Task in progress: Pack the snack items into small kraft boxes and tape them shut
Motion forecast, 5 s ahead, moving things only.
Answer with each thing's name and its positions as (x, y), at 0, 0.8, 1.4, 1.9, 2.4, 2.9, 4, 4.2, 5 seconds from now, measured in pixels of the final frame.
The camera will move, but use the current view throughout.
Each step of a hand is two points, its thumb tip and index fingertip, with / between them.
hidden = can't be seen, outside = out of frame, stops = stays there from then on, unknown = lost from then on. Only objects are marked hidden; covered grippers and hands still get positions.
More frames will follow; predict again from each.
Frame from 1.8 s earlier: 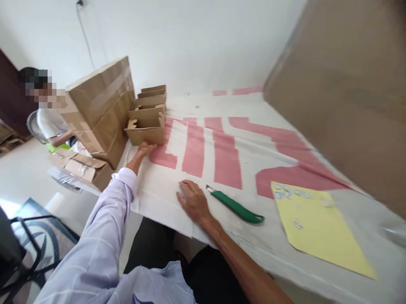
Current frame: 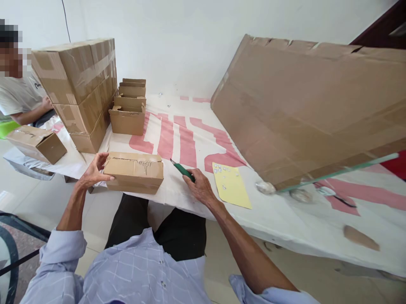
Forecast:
green utility knife: (184, 171) (180, 162) (193, 162) (193, 160) (187, 174) stops
small kraft box: (134, 172) (153, 180) (148, 178) (148, 176) (149, 177) (147, 177) (146, 175) stops
left hand: (115, 179)/(110, 156) (134, 193)/(127, 171) (131, 185)/(125, 166) (130, 186)/(125, 159) (131, 191)/(127, 163) (129, 188)/(127, 162) (125, 182)/(127, 159) (125, 182)/(127, 159) (127, 177)/(124, 155)
right hand: (184, 176)/(183, 174) (178, 172)/(178, 171) (194, 167)/(193, 173) (195, 166)/(194, 170) (184, 172)/(186, 175) (172, 158)/(169, 154) (168, 152)/(176, 154) stops

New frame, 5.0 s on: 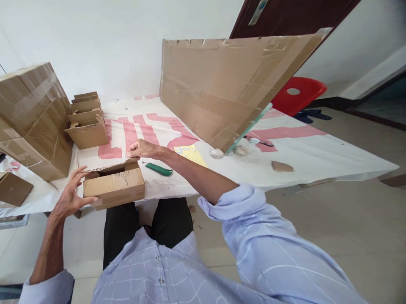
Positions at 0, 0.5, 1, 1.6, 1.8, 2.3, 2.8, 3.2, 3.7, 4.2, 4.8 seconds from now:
small kraft box: (114, 186) (114, 183) (117, 178) (118, 179) (119, 178) (119, 175) (128, 158) (138, 153) (134, 153) (119, 163) (112, 173)
left hand: (99, 195)/(91, 175) (129, 162)/(131, 166) (127, 161)/(126, 158) (126, 162)/(126, 168) (126, 162)/(126, 167) (131, 161)/(132, 162) (124, 146)/(121, 147) (128, 144)/(123, 148) (128, 146)/(126, 148) (124, 144)/(125, 147) (95, 160)/(89, 159)
right hand: (125, 159)/(137, 156) (125, 160)/(135, 161) (126, 154)/(132, 159) (128, 152)/(132, 159) (125, 151)/(132, 156) (144, 140)/(147, 146) (211, 142)/(210, 146) (218, 143)/(214, 146) (211, 153)/(211, 153) (211, 151)/(211, 155) (147, 160)/(145, 156)

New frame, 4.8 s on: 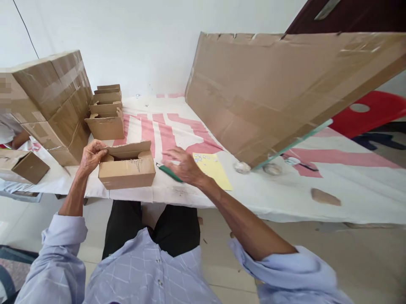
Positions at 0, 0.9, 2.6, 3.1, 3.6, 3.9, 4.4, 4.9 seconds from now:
purple snack packet: hidden (125, 174) (130, 149) (136, 193) (143, 187) (153, 158) (159, 144) (169, 170)
left hand: (109, 151)/(104, 149) (118, 181)/(111, 154) (107, 158)/(111, 144) (128, 154)/(128, 148) (118, 132)/(120, 130) (133, 111)/(136, 105) (147, 108)/(152, 101) unknown
right hand: (162, 159)/(160, 155) (134, 181)/(139, 184) (130, 135)/(136, 138) (127, 144)/(127, 148) (131, 135)/(134, 143) (145, 107)/(148, 123) (149, 111)/(153, 122) (180, 134)/(182, 139)

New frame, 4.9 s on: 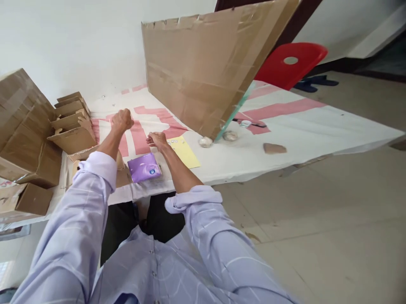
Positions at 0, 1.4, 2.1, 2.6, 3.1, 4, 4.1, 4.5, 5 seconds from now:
small kraft box: (108, 171) (108, 171) (108, 171) (108, 171) (108, 171) (110, 179) (109, 179) (107, 179) (88, 169)
purple snack packet: (144, 168) (71, 120) (86, 136) (69, 116) (51, 126) (83, 162) (84, 164) (85, 155) hidden
right hand: (144, 133)/(147, 137) (72, 101)/(71, 113) unknown

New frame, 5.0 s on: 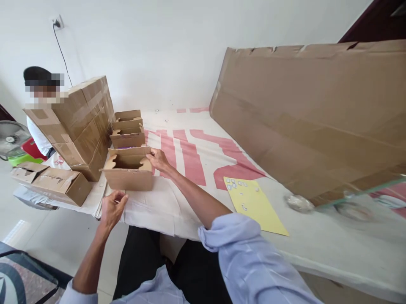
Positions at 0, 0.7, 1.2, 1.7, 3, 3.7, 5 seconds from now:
green utility knife: (195, 201) (195, 196) (194, 200) (193, 199) (195, 195) (163, 191) (163, 186)
small kraft box: (129, 171) (122, 154) (124, 152) stops
small kraft box: (63, 186) (63, 186) (63, 186) (66, 184) (146, 195) (150, 198) (150, 198)
left hand: (126, 195)/(125, 201) (131, 164)/(127, 171) (134, 178)/(133, 167) (74, 189)/(77, 170) (126, 206)/(119, 183) (127, 208)/(120, 197) (127, 206)/(125, 187)
right hand: (145, 155)/(144, 156) (196, 197)/(197, 190) (196, 204)/(195, 200) (195, 202)/(195, 198) (198, 200)/(197, 196) (174, 190)/(169, 186) (168, 181)/(183, 184)

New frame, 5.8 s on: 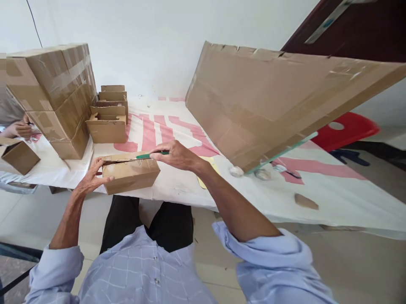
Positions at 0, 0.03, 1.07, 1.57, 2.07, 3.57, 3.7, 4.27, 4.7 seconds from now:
green utility knife: (148, 155) (146, 155) (165, 154) (173, 153) (157, 151) hidden (177, 147) (157, 150) (162, 148)
left hand: (113, 176)/(113, 166) (113, 176)/(113, 166) (114, 175)/(114, 164) (115, 176)/(116, 163) (115, 176)/(117, 162) (115, 175)/(117, 161) (116, 175)/(117, 161) (115, 175)/(117, 161) (115, 175)/(116, 158)

